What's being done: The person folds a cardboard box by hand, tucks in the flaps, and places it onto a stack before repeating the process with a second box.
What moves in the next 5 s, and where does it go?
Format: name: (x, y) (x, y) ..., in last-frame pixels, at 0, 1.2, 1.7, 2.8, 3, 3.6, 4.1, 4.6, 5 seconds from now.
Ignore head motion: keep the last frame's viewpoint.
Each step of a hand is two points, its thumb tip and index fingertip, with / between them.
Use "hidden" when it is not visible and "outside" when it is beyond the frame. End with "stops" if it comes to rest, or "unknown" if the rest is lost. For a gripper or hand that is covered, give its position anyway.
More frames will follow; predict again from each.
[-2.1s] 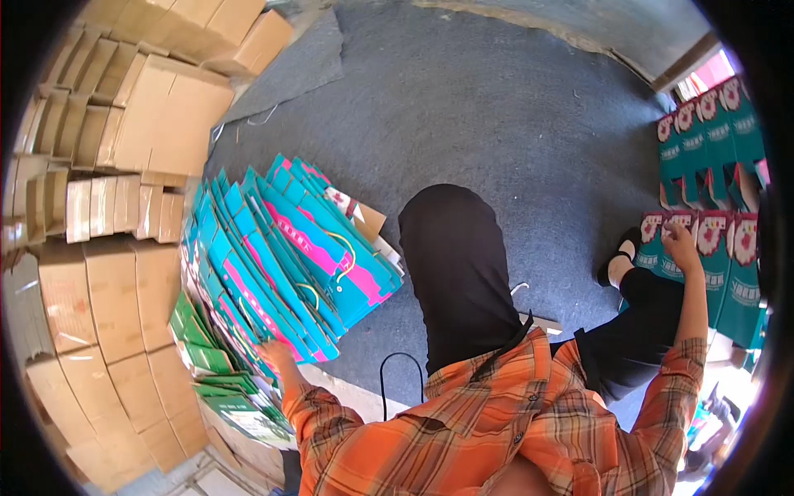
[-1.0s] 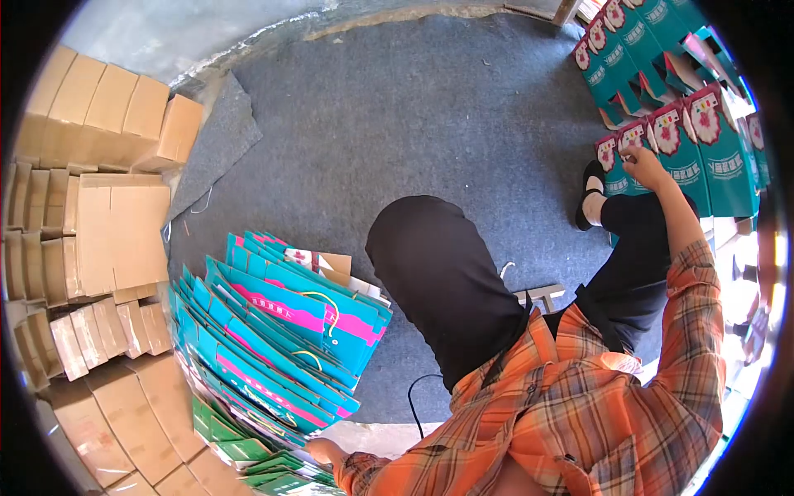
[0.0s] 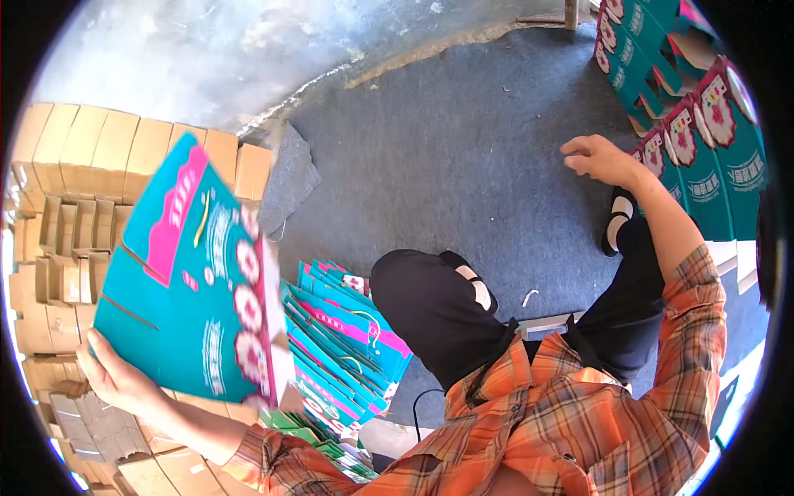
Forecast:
teal and pink printed gift box: (198, 279) (534, 118) (546, 179) (534, 151) (533, 154) (533, 166) (538, 176) (538, 170) (533, 170)
left hand: (96, 323)/(103, 327) (375, 165)/(345, 150) (455, 194)/(458, 186) (420, 172)/(415, 143) (430, 177)/(424, 147) (502, 213)/(472, 157) (498, 217)/(469, 167) (476, 217)/(447, 185) (471, 192)/(438, 148)
right hand: (570, 159)/(566, 152) (578, 124)/(569, 111) (564, 164)/(563, 161) (586, 172)/(589, 170) (583, 189)/(590, 183) (610, 161)/(605, 91) (611, 137)/(609, 118) (608, 158)/(609, 130) (602, 187)/(597, 155)

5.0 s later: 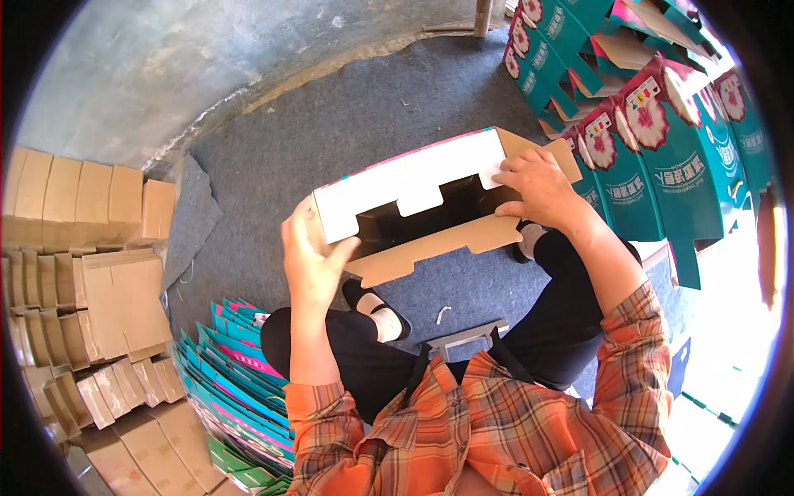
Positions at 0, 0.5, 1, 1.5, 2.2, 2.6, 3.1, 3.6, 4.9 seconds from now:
teal and pink printed gift box: (419, 205) (424, 205) (423, 202) (418, 195) (420, 197) (423, 198) (408, 157) (431, 208) (429, 216)
left hand: (351, 237)/(310, 195) (393, 258)/(367, 201) (359, 241)/(351, 199) (390, 231)/(381, 199) (412, 253)/(397, 213) (309, 204)/(331, 206) (267, 220)/(294, 202) (341, 229)/(350, 229) (383, 240)/(382, 216)
right hand: (504, 210)/(497, 176) (577, 114)/(579, 97) (507, 187)/(495, 170) (488, 213)/(472, 175) (486, 224)/(476, 193) (512, 135)/(507, 141) (551, 126)/(529, 144) (516, 206)/(512, 204) (496, 226)/(481, 195)

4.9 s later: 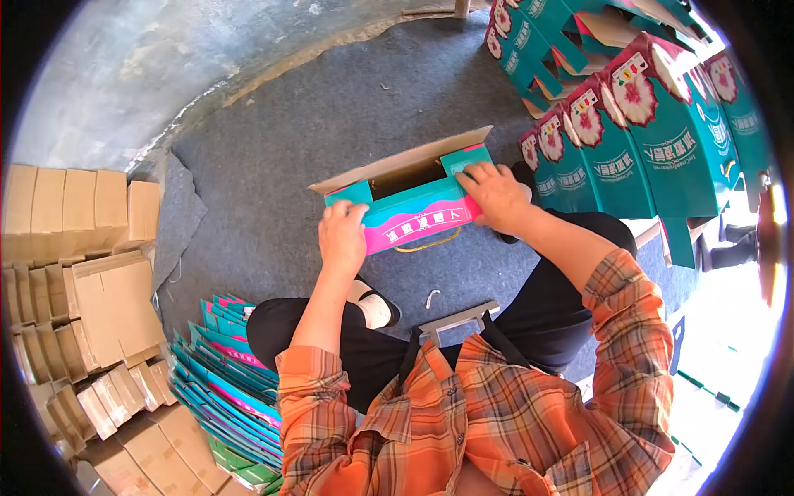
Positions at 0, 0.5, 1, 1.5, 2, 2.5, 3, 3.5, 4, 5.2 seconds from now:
teal and pink printed gift box: (409, 198) (410, 198) (411, 200) (410, 200) (413, 197) (408, 188) (399, 131) (693, 84) (706, 103) (721, 133)
stack of folded teal gift boxes: (624, 149) (624, 149) (624, 149) (624, 149) (624, 149) (624, 149) (624, 149) (624, 149) (624, 149) (626, 165)
left hand: (364, 225)/(361, 201) (383, 249)/(376, 206) (385, 251)/(380, 201) (384, 239)/(395, 209) (388, 242)/(397, 208) (367, 208)/(358, 178) (194, 220)/(192, 208) (243, 193)/(239, 179) (279, 185)/(277, 169) (315, 190)/(314, 175)
right hand: (479, 206)/(462, 175) (477, 201)/(462, 183) (480, 207)/(463, 186) (472, 219)/(455, 174) (472, 214)/(450, 187) (459, 216)/(450, 190) (494, 148)/(500, 141) unknown

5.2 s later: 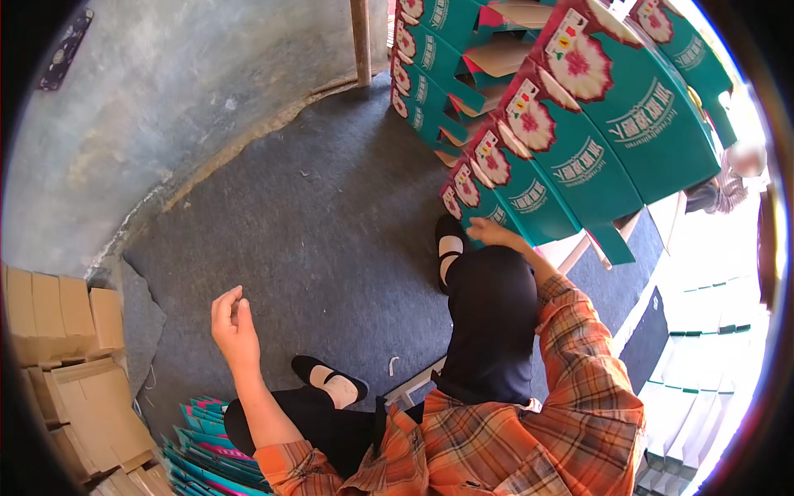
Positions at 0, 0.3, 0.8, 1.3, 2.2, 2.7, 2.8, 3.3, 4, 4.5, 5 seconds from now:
teal and pink printed gift box: (630, 112) (654, 120) (663, 124) (656, 124) hidden hidden hidden hidden hidden hidden hidden
stack of folded teal gift boxes: (540, 186) (549, 187) (550, 194) (560, 189) (551, 160) stops
left hand: (242, 300)/(239, 288) (260, 288)/(257, 274) (274, 277)/(274, 264) (270, 296)/(268, 282) (268, 304)/(264, 289) (202, 487)/(193, 485) outside outside outside outside outside
right hand: (464, 227)/(469, 216) (460, 229)/(469, 215) (469, 221)/(472, 217) (478, 219)/(481, 216) (476, 197)/(475, 184) (393, 255)/(374, 236) (394, 252)/(375, 234) (427, 221)/(418, 207) (435, 224)/(430, 208) (436, 225)/(431, 209) (420, 228)/(414, 212)

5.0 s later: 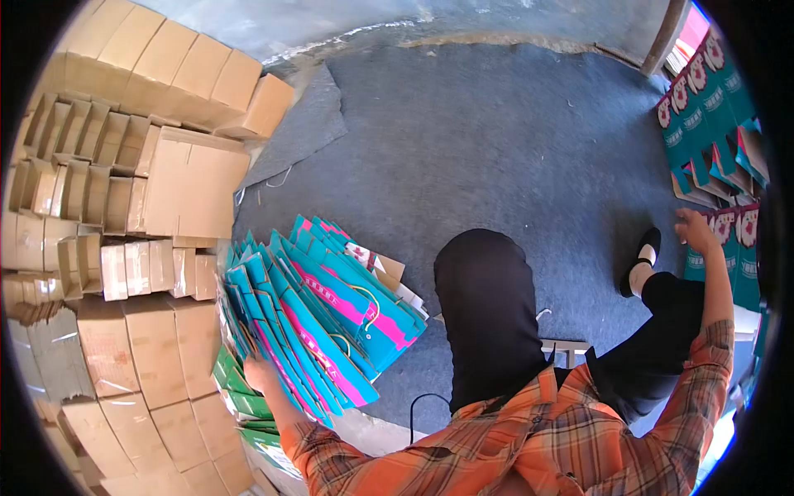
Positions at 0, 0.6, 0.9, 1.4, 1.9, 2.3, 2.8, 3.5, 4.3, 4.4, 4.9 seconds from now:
teal and pink printed gift box: (246, 335) (136, 102) outside (656, 100) (633, 195) (651, 201) (659, 185) (644, 196) (635, 196) stops
left hand: (254, 351)/(252, 355) (33, 282)/(48, 233) outside (492, 102)/(473, 88) (587, 164)/(569, 127) (609, 199)/(596, 198) (561, 131)/(552, 144) (539, 140)/(538, 146) (548, 149)/(539, 133) (549, 155)/(538, 131) (577, 189)/(582, 142)
right hand: (679, 225)/(678, 209) (682, 211)/(678, 187) (702, 180)/(709, 143) (734, 181)/(729, 172) (699, 195)/(701, 191) (695, 192)/(698, 185) (716, 216)/(720, 217) (697, 188)/(698, 168) (683, 199)/(675, 161) (682, 197)/(675, 162) (680, 191)/(679, 156)

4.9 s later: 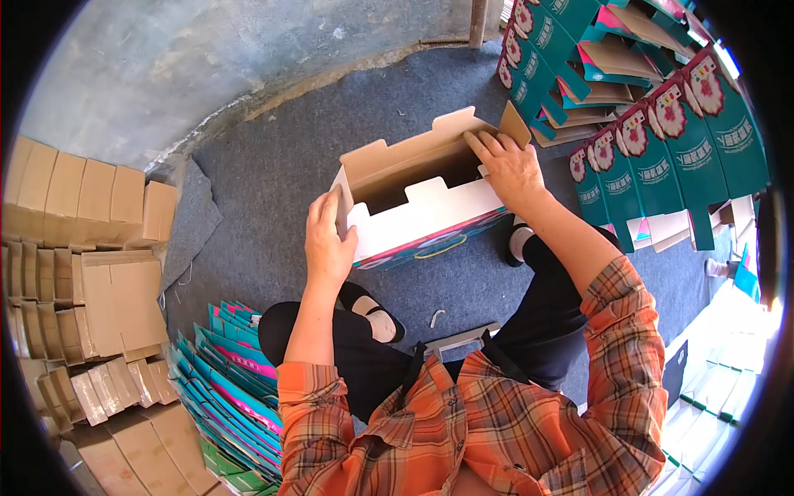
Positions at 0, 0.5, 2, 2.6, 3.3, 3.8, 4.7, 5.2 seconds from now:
teal and pink printed gift box: (422, 198) (427, 197) (437, 206) (439, 211) (443, 219) (450, 270) (454, 284) (450, 277)
left hand: (351, 225)/(336, 185) (368, 221)/(349, 177) (391, 221)/(369, 175) (393, 216)/(371, 173) (383, 210)/(371, 186) (357, 253)/(356, 240) (365, 271)/(361, 252) (374, 255)/(384, 262)
right hand: (488, 162)/(470, 129) (488, 166)/(470, 144) (485, 184)/(474, 137) (481, 179)/(477, 139) (485, 178)/(484, 151) (566, 161)/(562, 162) unknown

